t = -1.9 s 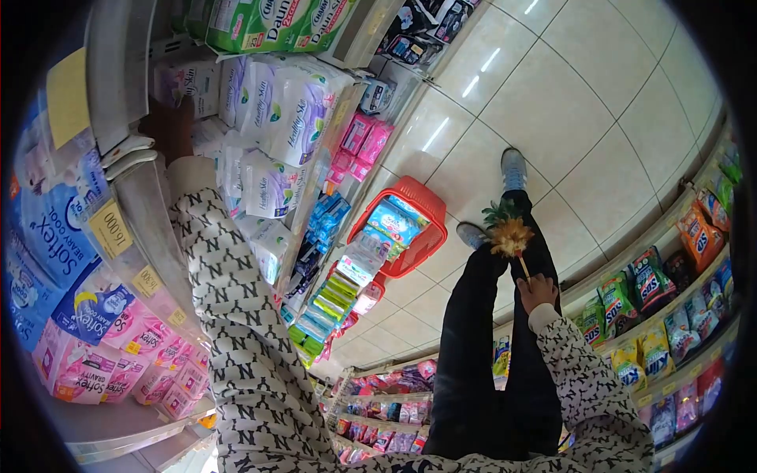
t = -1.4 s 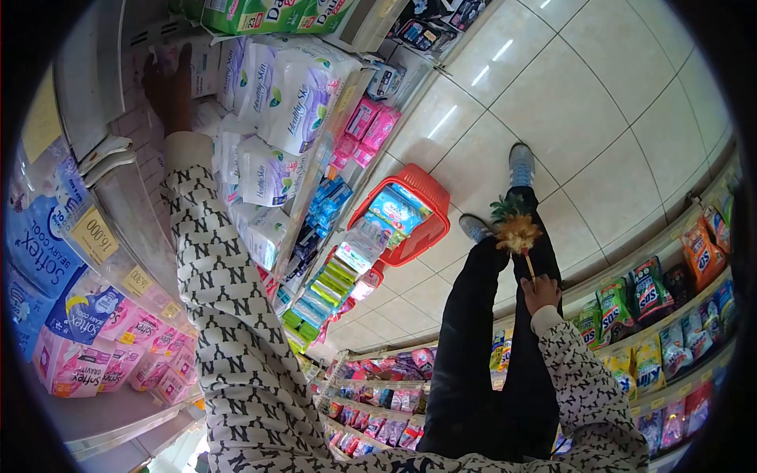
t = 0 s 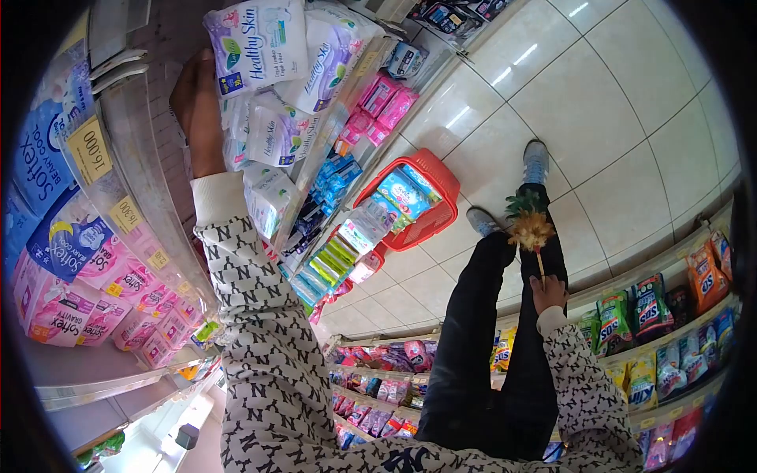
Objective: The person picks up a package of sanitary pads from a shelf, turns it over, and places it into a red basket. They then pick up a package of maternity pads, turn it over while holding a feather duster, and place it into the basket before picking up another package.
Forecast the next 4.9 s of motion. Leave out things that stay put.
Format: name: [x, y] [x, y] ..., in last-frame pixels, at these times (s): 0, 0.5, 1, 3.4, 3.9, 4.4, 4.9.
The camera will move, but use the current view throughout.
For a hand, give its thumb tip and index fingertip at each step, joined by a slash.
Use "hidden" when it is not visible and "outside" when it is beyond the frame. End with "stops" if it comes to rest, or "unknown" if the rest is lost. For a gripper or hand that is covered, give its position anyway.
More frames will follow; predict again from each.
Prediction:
green and brown feather duster: [531, 228] [530, 230] [528, 233] hidden [524, 229] [522, 235] [378, 295]
white and purple Healthy Skin pad pack: [258, 45] [268, 121] [204, 144] hidden hidden hidden hidden
white, blue and pink Healthy Skin pad pack: [365, 226] [365, 226] [365, 226] [365, 226] [365, 226] [359, 226] [419, 317]
left hand: [209, 53]/[214, 47] [239, 158]/[218, 160] [193, 156]/[180, 159] unknown

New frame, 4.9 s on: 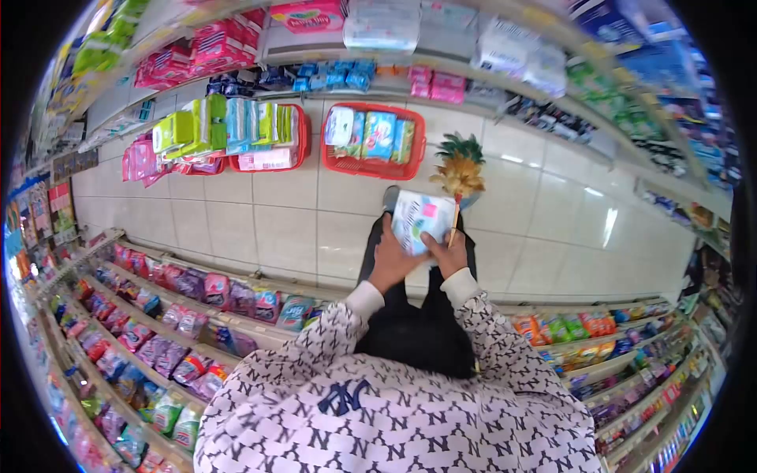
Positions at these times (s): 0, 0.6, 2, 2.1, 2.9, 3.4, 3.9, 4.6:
green and brown feather duster: [459, 175] [538, 215] [629, 350] [626, 366] [603, 299] [643, 337] [557, 394] [598, 296]
white, blue and pink Healthy Skin pad pack: [422, 221] [434, 295] [524, 388] [515, 384] [525, 393] [542, 405] [503, 394] [511, 383]
left hand: [428, 253]/[382, 212] [382, 274]/[427, 256] [506, 396]/[510, 344] [486, 389]/[502, 350] [487, 396]/[513, 359] [516, 414]/[539, 372] [498, 389]/[526, 357] [474, 385]/[505, 347]
right hand: [425, 239]/[443, 231] [533, 306]/[517, 293] [582, 394]/[557, 382] [576, 407]/[554, 396] [578, 345]/[565, 347] [583, 371]/[567, 367] [557, 424]/[547, 413] [572, 343]/[560, 354]

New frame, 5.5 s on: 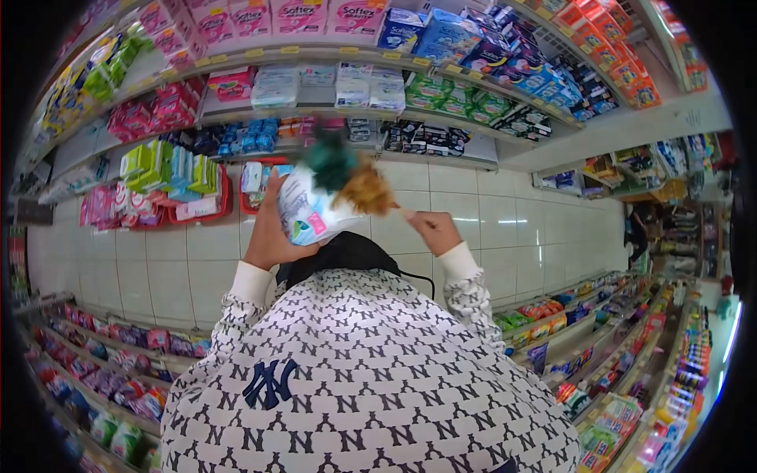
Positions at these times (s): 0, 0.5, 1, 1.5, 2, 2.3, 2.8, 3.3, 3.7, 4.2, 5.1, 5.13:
green and brown feather duster: [358, 187] [377, 111] [378, 145] [386, 115] [498, 126] [451, 95] [427, 199] [351, 248] [351, 255] [351, 252] [337, 250] [338, 248]
white, blue and pink Healthy Skin pad pack: [312, 207] [333, 164] [290, 168] [284, 171] [371, 166] [364, 203] [359, 123] [353, 82] [352, 86] [352, 91] hidden hidden
left hand: [322, 242]/[277, 169] [317, 163]/[319, 152] [253, 165]/[290, 147] [253, 170]/[291, 153] [289, 183]/[286, 161] [348, 220]/[353, 137] [347, 141]/[349, 97] [348, 88]/[354, 63] [348, 88]/[361, 68] [354, 97]/[360, 73] [269, 188]/[251, 182] [270, 192]/[257, 181]
right hand: [416, 207]/[422, 223] [341, 233]/[381, 173] [398, 205]/[400, 214] [359, 205]/[376, 195] [383, 188]/[410, 163] [382, 209]/[397, 166] [380, 227]/[391, 231] [335, 281]/[357, 281] [338, 287]/[356, 288] [341, 283]/[357, 284] [336, 283]/[351, 276] [336, 282]/[352, 276]

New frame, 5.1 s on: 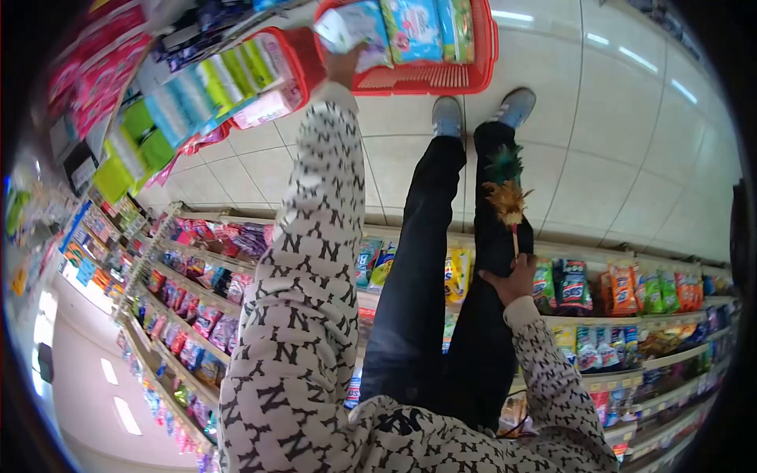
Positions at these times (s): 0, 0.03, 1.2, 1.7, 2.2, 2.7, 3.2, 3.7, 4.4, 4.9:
green and brown feather duster: [505, 199] [507, 197] hidden hidden outside hidden hidden hidden hidden hidden
white and purple Healthy Skin pad pack: [349, 31] [354, 36] hidden outside [124, 466] outside outside hidden outside outside
left hand: [365, 53]/[325, 48] [367, 64]/[335, 48] outside/[104, 457] outside/[107, 412] [139, 472]/[102, 407] outside/[120, 465] outside outside outside/[128, 412] outside/[121, 466]

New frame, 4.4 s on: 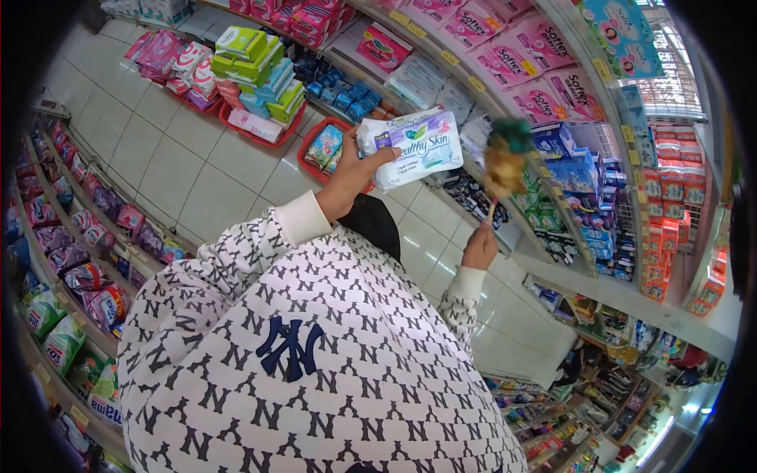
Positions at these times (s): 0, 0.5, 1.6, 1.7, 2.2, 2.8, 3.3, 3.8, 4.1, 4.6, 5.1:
green and brown feather duster: [504, 169] [461, 159] [465, 149] [435, 166] [506, 230] [507, 223] [405, 243] [409, 247] stops
white and purple Healthy Skin pad pack: [410, 148] [416, 147] [415, 172] [410, 183] [468, 218] [480, 205] [503, 170] [512, 127] [518, 114] [512, 108] [517, 124]
left hand: [398, 152]/[370, 130] [392, 176]/[387, 115] [378, 194]/[428, 179] [382, 197]/[433, 184] [468, 214]/[477, 177] [486, 208]/[481, 187] [503, 177]/[505, 157] [513, 132]/[521, 118] [515, 116]/[527, 105] [519, 112]/[522, 105] [532, 128]/[537, 123]
right hand: [477, 221]/[466, 233] [464, 216]/[456, 234] [479, 207]/[470, 222] [471, 213]/[464, 229] [490, 239]/[475, 222] [490, 227]/[471, 225] [387, 267]/[394, 270] [393, 269]/[398, 274] stops

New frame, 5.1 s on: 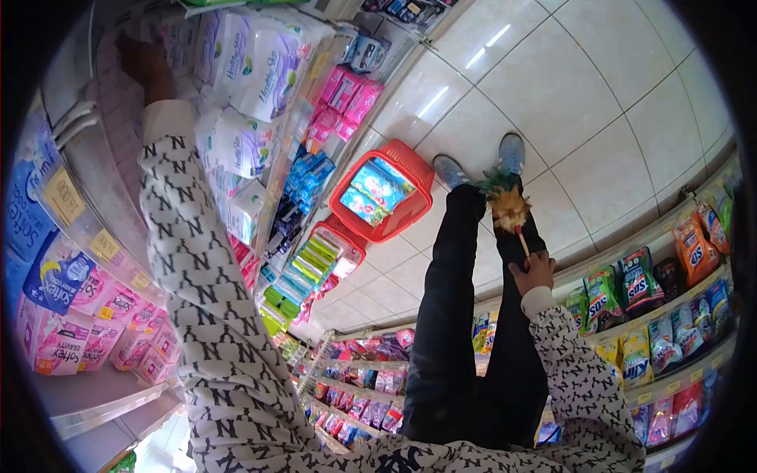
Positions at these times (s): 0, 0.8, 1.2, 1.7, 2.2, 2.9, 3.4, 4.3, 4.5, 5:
green and brown feather duster: [509, 207] [500, 242] [503, 254] [426, 283] [191, 439] [207, 394] [164, 425] [198, 382] [266, 387] [255, 350]
blue Softex maternity pad pack: [381, 184] [381, 184] [375, 191] [376, 301] [273, 413] [254, 434] [249, 443] [263, 440] [285, 432] [275, 436]
left hand: [149, 25]/[134, 28] [391, 194]/[365, 201] [393, 184]/[364, 200] [367, 303]/[389, 291] [290, 386]/[293, 359] [270, 438]/[258, 413] [275, 450]/[255, 431] [293, 442]/[266, 442] [297, 429]/[277, 433] [296, 431]/[275, 440]
right hand: [513, 268]/[528, 270] [504, 287]/[513, 297] [506, 297]/[513, 306] [427, 349]/[439, 321] [274, 452]/[259, 432] [276, 438]/[286, 428] [243, 456]/[272, 460] [232, 425]/[257, 424] [271, 418]/[290, 415] [258, 375]/[276, 363]

